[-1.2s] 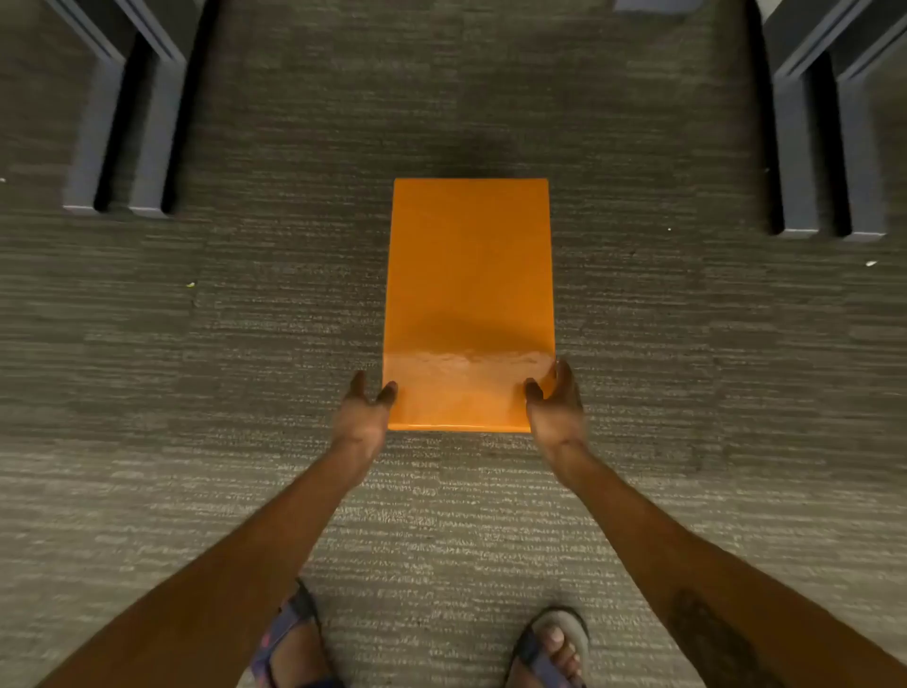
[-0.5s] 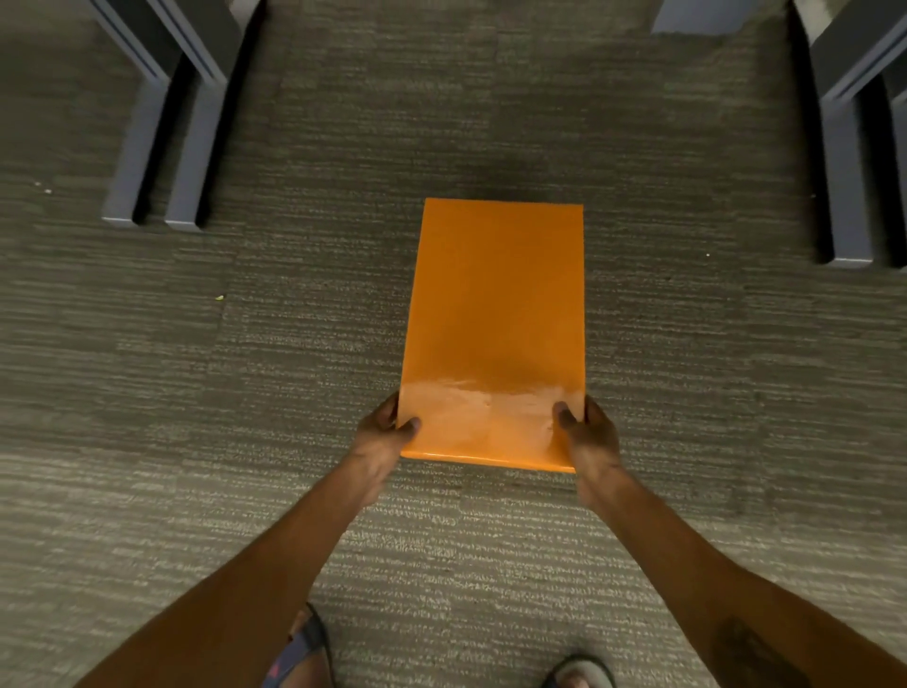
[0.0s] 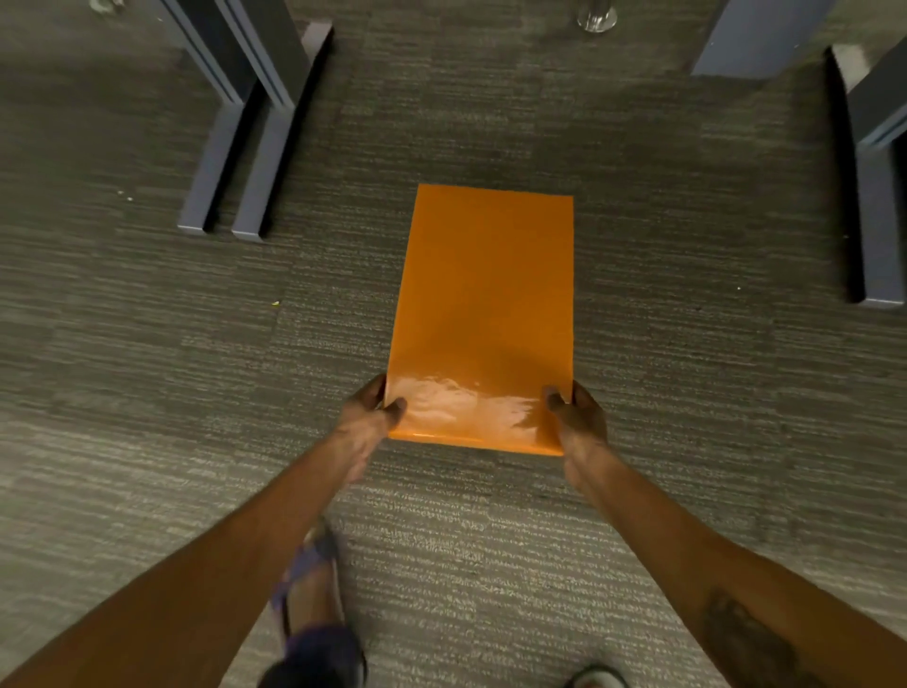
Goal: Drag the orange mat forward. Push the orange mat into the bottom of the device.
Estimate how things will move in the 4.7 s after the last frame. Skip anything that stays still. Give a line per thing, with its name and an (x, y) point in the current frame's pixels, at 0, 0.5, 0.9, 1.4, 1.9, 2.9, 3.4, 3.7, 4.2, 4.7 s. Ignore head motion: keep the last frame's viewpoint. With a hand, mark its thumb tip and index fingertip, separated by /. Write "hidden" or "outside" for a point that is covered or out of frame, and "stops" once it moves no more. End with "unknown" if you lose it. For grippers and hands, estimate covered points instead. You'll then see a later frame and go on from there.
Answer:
orange box: (486, 316) (424, 246) (398, 216) (393, 201) (388, 201) (391, 196) (361, 164) (340, 152) (315, 137) (308, 133)
left hand: (405, 405)/(398, 377) (352, 325)/(358, 300) (328, 284)/(334, 264) (323, 258)/(333, 245) (320, 255)/(303, 238) (331, 248)/(314, 243) (302, 220)/(307, 220) (280, 201)/(280, 194) (254, 176)/(249, 168) (247, 176)/(243, 165)
right hand: (551, 384)/(549, 374) (483, 307)/(490, 300) (451, 270)/(454, 268) (443, 252)/(444, 255) (444, 254)/(473, 245) (441, 253)/(452, 263) (413, 229)/(411, 231) (392, 207)/(395, 206) (366, 186)/(372, 184) (359, 183)/(372, 177)

